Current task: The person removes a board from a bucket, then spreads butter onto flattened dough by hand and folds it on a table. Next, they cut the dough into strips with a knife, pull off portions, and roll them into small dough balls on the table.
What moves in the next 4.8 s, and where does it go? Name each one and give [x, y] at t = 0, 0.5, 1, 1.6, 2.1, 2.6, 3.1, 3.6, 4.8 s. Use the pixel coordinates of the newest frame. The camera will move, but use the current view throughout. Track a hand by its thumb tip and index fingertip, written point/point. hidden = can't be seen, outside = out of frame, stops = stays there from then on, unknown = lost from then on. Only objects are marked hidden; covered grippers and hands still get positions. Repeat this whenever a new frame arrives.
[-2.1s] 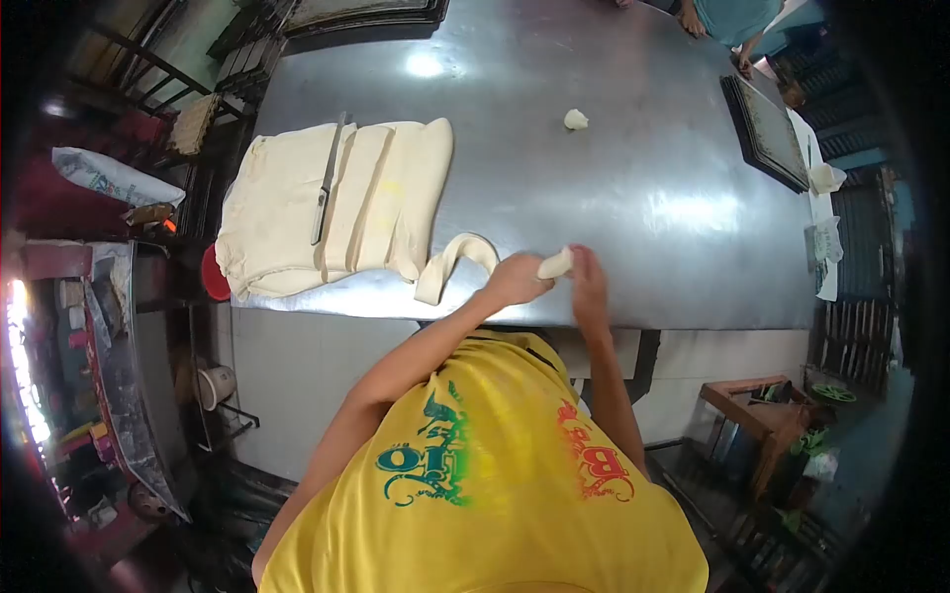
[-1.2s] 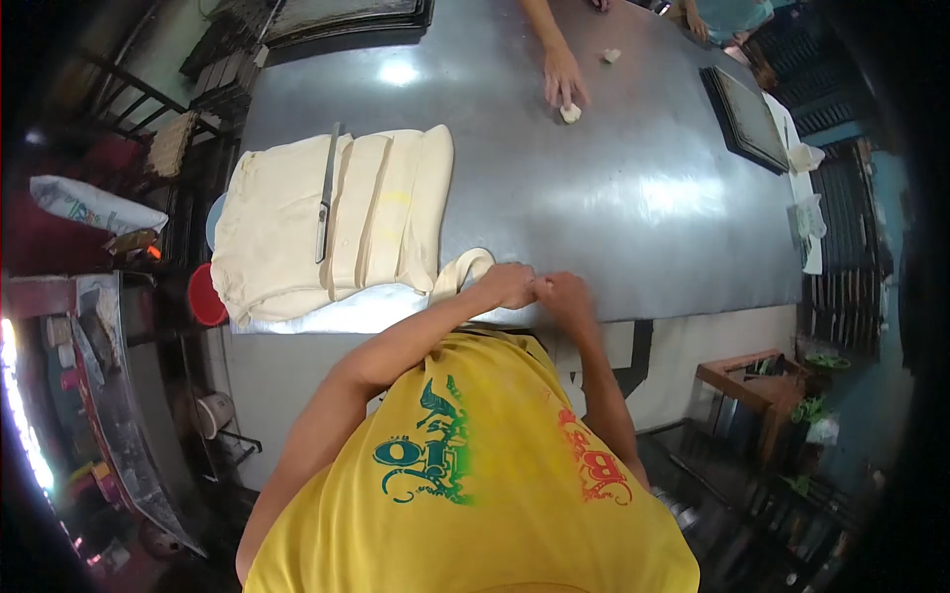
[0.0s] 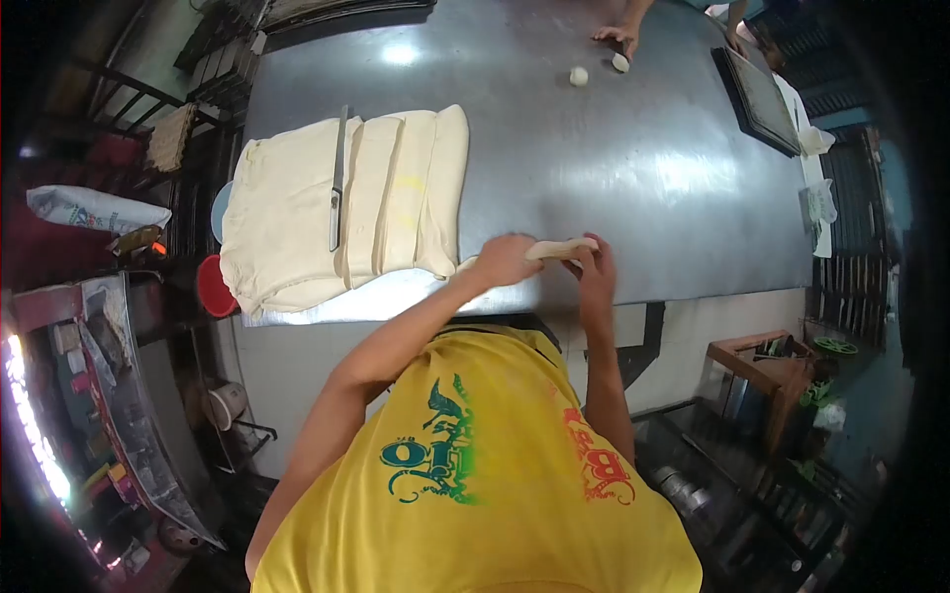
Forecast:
dough strip: [537, 251] [483, 273] [538, 290] [541, 276] [576, 268] [577, 242] [569, 265] hidden hidden
dough strip: [445, 187] [445, 187] [445, 187] [445, 187] [445, 187] [445, 187] [445, 187] [445, 187] [501, 255]
small dough ball: hidden [584, 157] [572, 24] [572, 24] [572, 24] [572, 24] [572, 24] [572, 24] hidden
small dough ball: hidden hidden hidden hidden hidden [591, 194] [610, 94] stops
left hand: [549, 270]/[547, 255] [556, 273]/[562, 228] [564, 268]/[548, 273] [549, 279]/[538, 274] [579, 281]/[580, 261] [596, 254]/[581, 253] [568, 271]/[558, 271] [272, 229]/[266, 214] [597, 251]/[600, 225]
right hand: [566, 246]/[567, 239] [566, 270]/[574, 240] [576, 286]/[572, 295] [554, 265]/[558, 274] [588, 267]/[582, 255] [628, 265]/[626, 257] [572, 249]/[572, 263] [467, 157]/[474, 141] [615, 224]/[626, 206]

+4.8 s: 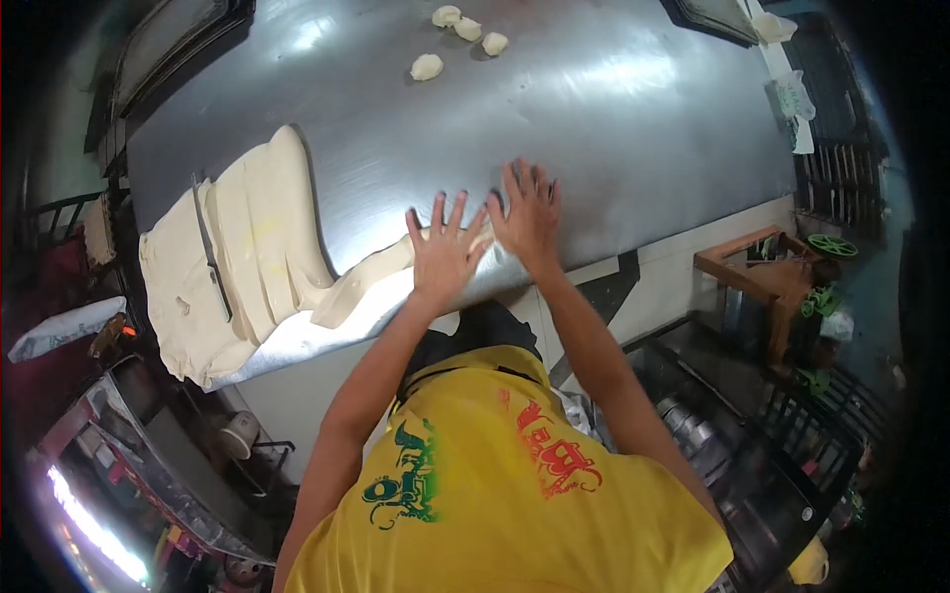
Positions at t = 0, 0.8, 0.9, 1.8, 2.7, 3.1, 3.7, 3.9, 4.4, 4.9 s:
dough strip: [389, 261] [383, 265] [384, 261] [376, 263] [382, 259] [376, 259] [378, 285] [372, 283] [376, 297] [415, 261]
small dough ball: hidden hidden hidden [450, 138] [463, 55] stops
small dough ball: hidden hidden hidden hidden hidden [477, 367] [427, 53] stops
small dough ball: hidden hidden hidden hidden hidden hidden hidden [441, 220] [452, 34] [452, 34]
left hand: [482, 238]/[480, 204] [476, 322]/[479, 293] [469, 308]/[467, 287] [450, 287]/[434, 239] [451, 306]/[443, 282] [443, 287]/[433, 267] [431, 301]/[426, 296] [430, 296]/[424, 275] [436, 293]/[424, 291] [405, 311]/[399, 283]
right hand: [500, 197]/[511, 168] [455, 313]/[460, 286] [453, 296]/[458, 273] [436, 305]/[440, 267] [451, 285]/[451, 271] [432, 369]/[436, 363] [416, 341]/[429, 339] [422, 327]/[424, 297] [421, 317]/[432, 312] [409, 287]/[408, 275]

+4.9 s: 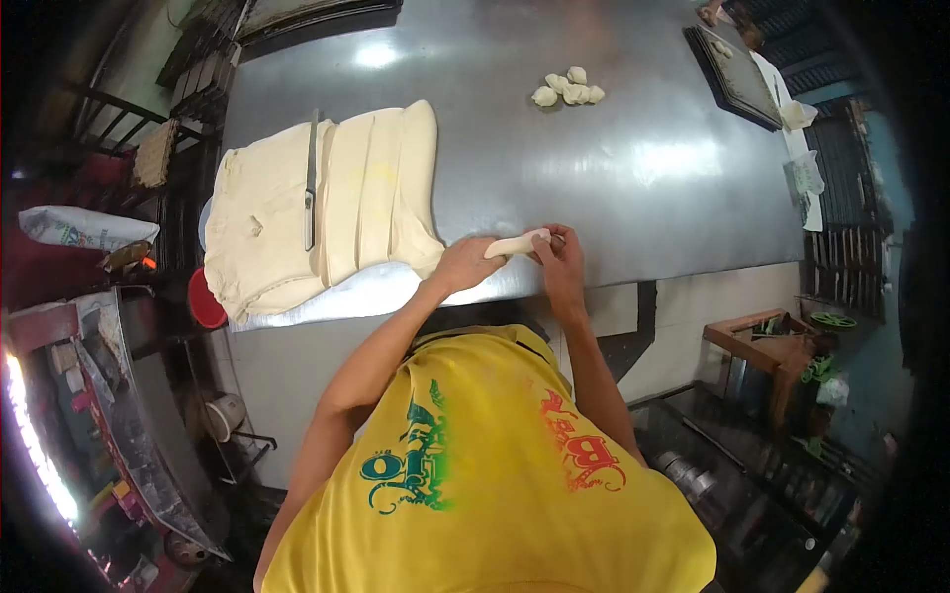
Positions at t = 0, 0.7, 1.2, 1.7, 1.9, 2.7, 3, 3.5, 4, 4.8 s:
dough strip: [508, 245] [503, 244] [495, 238] [508, 278] [500, 264] [489, 252] [293, 210] [235, 233] [426, 236] [444, 210]
small dough ball: hidden hidden [524, 246] [503, 52] stops
small dough ball: hidden hidden hidden hidden [537, 334] [556, 110] hidden hidden hidden hidden
small dough ball: hidden hidden hidden hidden hidden [564, 322] [500, 117] hidden hidden hidden
left hand: [511, 270]/[506, 248] [505, 257]/[501, 242] [522, 244]/[509, 245] [515, 283]/[504, 276] [516, 274]/[503, 273] [496, 258]/[482, 257] [300, 217]/[290, 194] [219, 224]/[239, 216] [433, 246]/[433, 227] [446, 210]/[437, 216]
right hand: [529, 242]/[526, 236] [533, 231]/[527, 223] [554, 244]/[556, 242] [515, 259]/[519, 272] [515, 302]/[515, 316] [530, 302]/[536, 316] [485, 198]/[498, 174] [286, 233]/[291, 222] [417, 230]/[411, 216] [444, 212]/[452, 236]

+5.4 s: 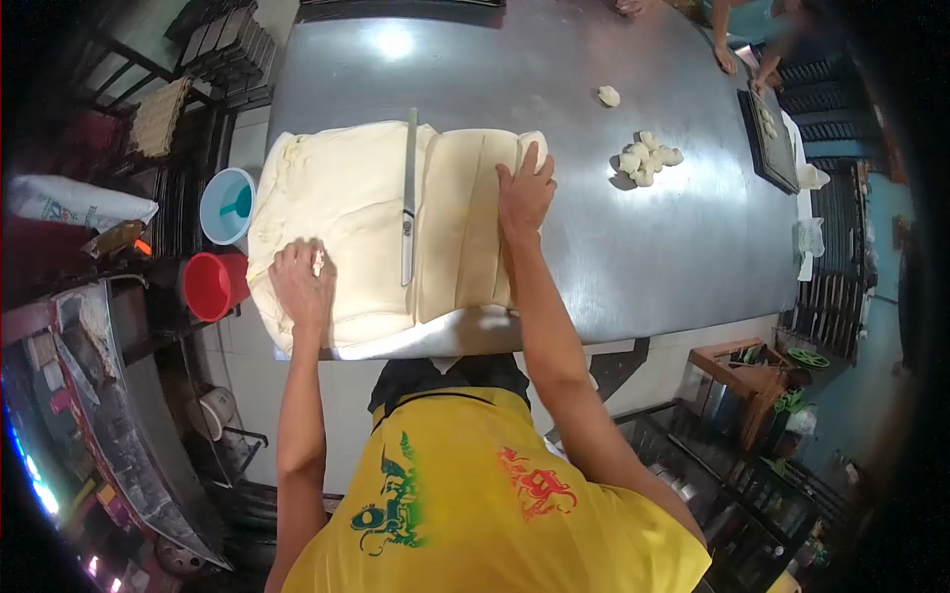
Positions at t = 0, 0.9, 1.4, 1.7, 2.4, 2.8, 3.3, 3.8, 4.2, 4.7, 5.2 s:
long knife: [410, 197] [410, 197] [410, 197] [410, 197] [556, 160] [513, 359] [507, 154] [492, 383] [445, 255] stops
large folded dough slab: [395, 230] [424, 225] [408, 228] stops
dough strip: hidden hidden hidden hidden hidden [553, 222] [553, 222] [553, 222] [554, 232] [572, 249] [602, 281]
left hand: [330, 249]/[312, 250] [593, 264]/[586, 235] [546, 254]/[540, 221] [349, 230]/[320, 208] [348, 225]/[321, 205] [352, 230]/[324, 210] [348, 217]/[322, 203] [348, 217]/[320, 203] [344, 214]/[317, 201] [367, 220]/[344, 200] [625, 306]/[607, 281]
right hand: [512, 164]/[545, 145] [557, 183]/[555, 156] [551, 159]/[557, 140] [401, 212]/[417, 180] [547, 179]/[557, 157] [503, 406]/[517, 381] [501, 200]/[512, 166] [485, 428]/[497, 402] [535, 161]/[536, 130] [634, 333]/[635, 328] [638, 307]/[643, 294]

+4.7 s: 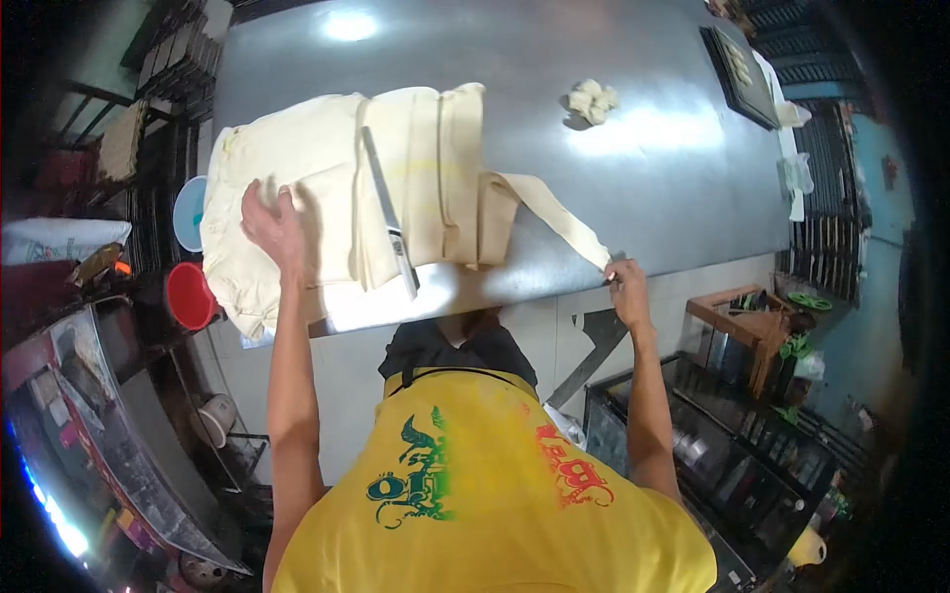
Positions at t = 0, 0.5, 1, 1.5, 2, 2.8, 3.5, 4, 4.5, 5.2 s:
dough strip: [534, 197] [567, 225] [581, 202] [572, 248] [522, 224] [538, 217] [541, 217] [508, 217] [515, 224] [509, 235]
small dough ball: hidden hidden hidden hidden hidden hidden hidden [613, 337] [608, 157] [608, 157]
left hand: [299, 190]/[276, 175] [593, 245]/[569, 221] [596, 177]/[578, 147] [592, 273]/[586, 242] [600, 271]/[586, 263] [615, 261]/[606, 247] [618, 260]/[619, 216] [585, 260]/[563, 246] [591, 269]/[576, 261] [590, 257]/[572, 250]
right hand: [610, 276]/[609, 270] [609, 246]/[613, 232] [624, 179]/[633, 159] [642, 251]/[649, 240] [610, 251]/[614, 259] [632, 252]/[630, 237] [615, 260]/[615, 234] [623, 306]/[613, 304] [601, 244]/[596, 249] [606, 237]/[605, 232]

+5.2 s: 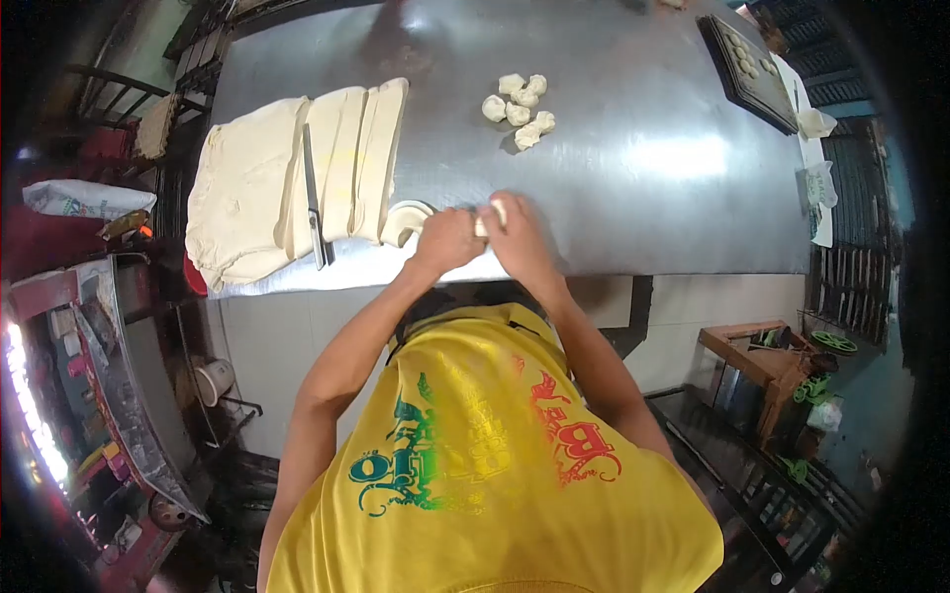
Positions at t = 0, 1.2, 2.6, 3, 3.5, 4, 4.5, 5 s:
dough strip: [413, 215] [446, 216] [447, 195] [492, 229] [476, 230] [453, 214] [489, 248] [361, 265]
small dough ball: hidden hidden [500, 127] [525, 65] hidden hidden hidden hidden
small dough ball: hidden hidden hidden hidden hidden [487, 318] [556, 88] [556, 88]
left hand: [483, 236]/[470, 231] [482, 216]/[466, 219] [475, 214]/[462, 186] [491, 233]/[482, 226] [486, 241]/[489, 212] [471, 227]/[451, 224] [487, 250]/[480, 245] [377, 254]/[387, 256]
right hand: [488, 212]/[498, 209] [538, 204]/[533, 195] [484, 205]/[497, 186] [494, 209]/[496, 216] [479, 230]/[484, 210] [456, 277]/[454, 268] [487, 227]/[489, 226] [417, 126]/[423, 106]

